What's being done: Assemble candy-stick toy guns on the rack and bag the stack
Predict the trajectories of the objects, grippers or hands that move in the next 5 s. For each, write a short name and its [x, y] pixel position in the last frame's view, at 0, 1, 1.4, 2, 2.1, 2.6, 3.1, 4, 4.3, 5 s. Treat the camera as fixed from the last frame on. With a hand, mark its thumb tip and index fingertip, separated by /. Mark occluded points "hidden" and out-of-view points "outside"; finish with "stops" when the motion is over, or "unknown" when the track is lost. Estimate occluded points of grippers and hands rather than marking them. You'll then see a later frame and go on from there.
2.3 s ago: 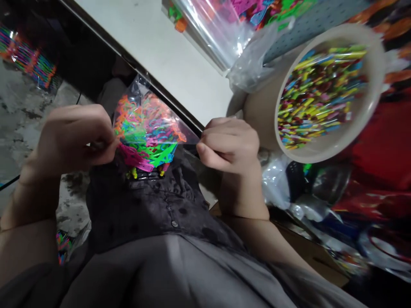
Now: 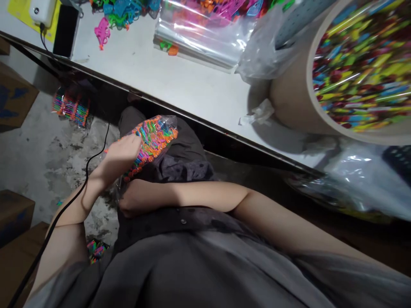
clear bag of stacked toy guns: [151, 141] [146, 149] [145, 148] [145, 144] [145, 143] [146, 142] [167, 159] [149, 132] [137, 154] [153, 142]
left hand: [139, 148]/[136, 147] [133, 157]/[126, 152] [80, 172]/[101, 187] [107, 151]/[124, 151] [108, 149]/[126, 150] [103, 149]/[121, 146] unknown
right hand: [122, 211]/[129, 209] [167, 125]/[166, 126] [171, 125]/[171, 126] [180, 121]/[181, 113] [183, 119]/[182, 117] [192, 114]/[193, 106] [172, 139]/[161, 131] [206, 109]/[182, 103] [142, 164]/[129, 155] [118, 199]/[118, 202]

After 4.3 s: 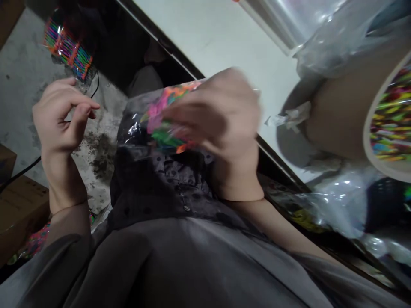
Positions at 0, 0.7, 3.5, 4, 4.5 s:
clear bag of stacked toy guns: [168, 118] [172, 113] hidden [80, 68] [80, 68]
left hand: [90, 108]/[99, 110] [161, 128]/[151, 127] unknown
right hand: [175, 133]/[155, 117] [116, 170]/[115, 173] [210, 67]/[204, 80] [206, 66]/[200, 78] outside

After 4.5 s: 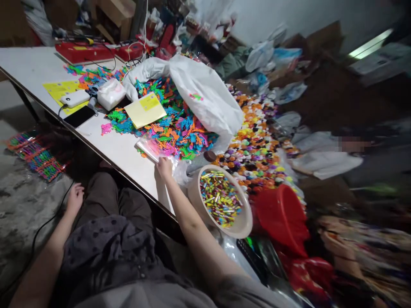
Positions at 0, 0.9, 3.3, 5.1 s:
empty clear plastic bag: [153, 151] [159, 141] hidden [168, 146]
left hand: [84, 187]/[85, 182] [110, 190]/[107, 181] [98, 189]/[100, 188] [132, 108]/[131, 114]
right hand: [159, 164]/[161, 160] [174, 141]/[172, 141] unknown

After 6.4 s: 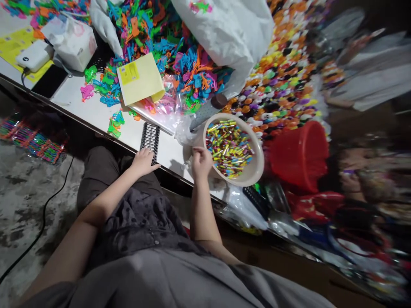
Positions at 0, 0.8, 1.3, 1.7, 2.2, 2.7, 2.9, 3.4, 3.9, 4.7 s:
pale yellow sticker backing sheet: [141, 80] [141, 80] [149, 80] [162, 117] [143, 156] [141, 163] [135, 165] [123, 188] [130, 188] [132, 169]
yellow barcode label: [129, 73] [129, 73] [132, 81] [135, 144] [129, 177] [130, 181] [123, 180] [115, 178] [120, 178] [120, 184]
left hand: [159, 166]/[154, 156] [127, 131]/[123, 116] [137, 176]/[143, 173] [107, 161]/[116, 152] [119, 179]/[119, 172] [120, 185]/[114, 185] [114, 185]/[106, 183] [103, 179]/[100, 179] [107, 174]/[106, 165] [109, 172]/[113, 164]
right hand: [198, 153]/[192, 150] [149, 133]/[147, 127] [148, 93]/[147, 83] [184, 130]/[184, 117] [170, 157]/[167, 147] [166, 164]/[167, 149] [158, 164]/[156, 152] [129, 169]/[125, 161] [135, 164]/[133, 160] [128, 181]/[131, 184]

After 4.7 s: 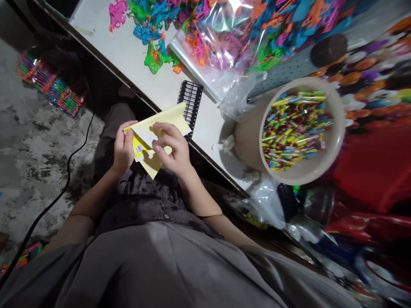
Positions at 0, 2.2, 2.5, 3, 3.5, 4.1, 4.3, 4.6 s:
black plastic rack: [189, 103] [189, 103] [189, 103] [190, 111] [200, 95] [207, 93] [203, 95] [198, 98]
pale yellow sticker backing sheet: [157, 133] outside outside stops
yellow barcode label: [140, 147] hidden [254, 103] [226, 116] [210, 111] [198, 95] [198, 92] [195, 95]
left hand: [130, 131]/[135, 123] [238, 22]/[252, 0] [224, 49]/[243, 29] [182, 116]/[184, 102] [187, 103]/[184, 109] [180, 92]/[179, 95] [180, 90]/[177, 94] [179, 92]/[175, 96]

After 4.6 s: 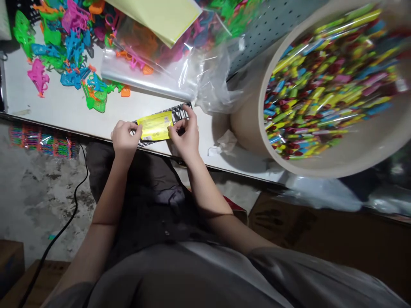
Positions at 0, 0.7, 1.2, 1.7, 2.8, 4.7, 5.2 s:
black plastic rack: [162, 123] [163, 123] [163, 124] [161, 127] [153, 138] stops
pale yellow sticker backing sheet: [161, 15] [161, 15] [161, 15] [161, 15] [161, 15] [132, 222] [132, 206]
yellow barcode label: [155, 126] [154, 126] [154, 125] [151, 126] [149, 132] stops
left hand: [139, 126]/[137, 131] [138, 127]/[135, 132] [138, 128]/[136, 131] [139, 129]/[133, 124] [144, 149]/[144, 130] [81, 199]/[76, 191] [98, 198]/[123, 192]
right hand: [170, 126]/[182, 104] [168, 125]/[179, 104] [168, 123]/[177, 105] [167, 126]/[168, 111] [154, 137]/[153, 119] [156, 212]/[152, 200] [157, 188]/[159, 170]

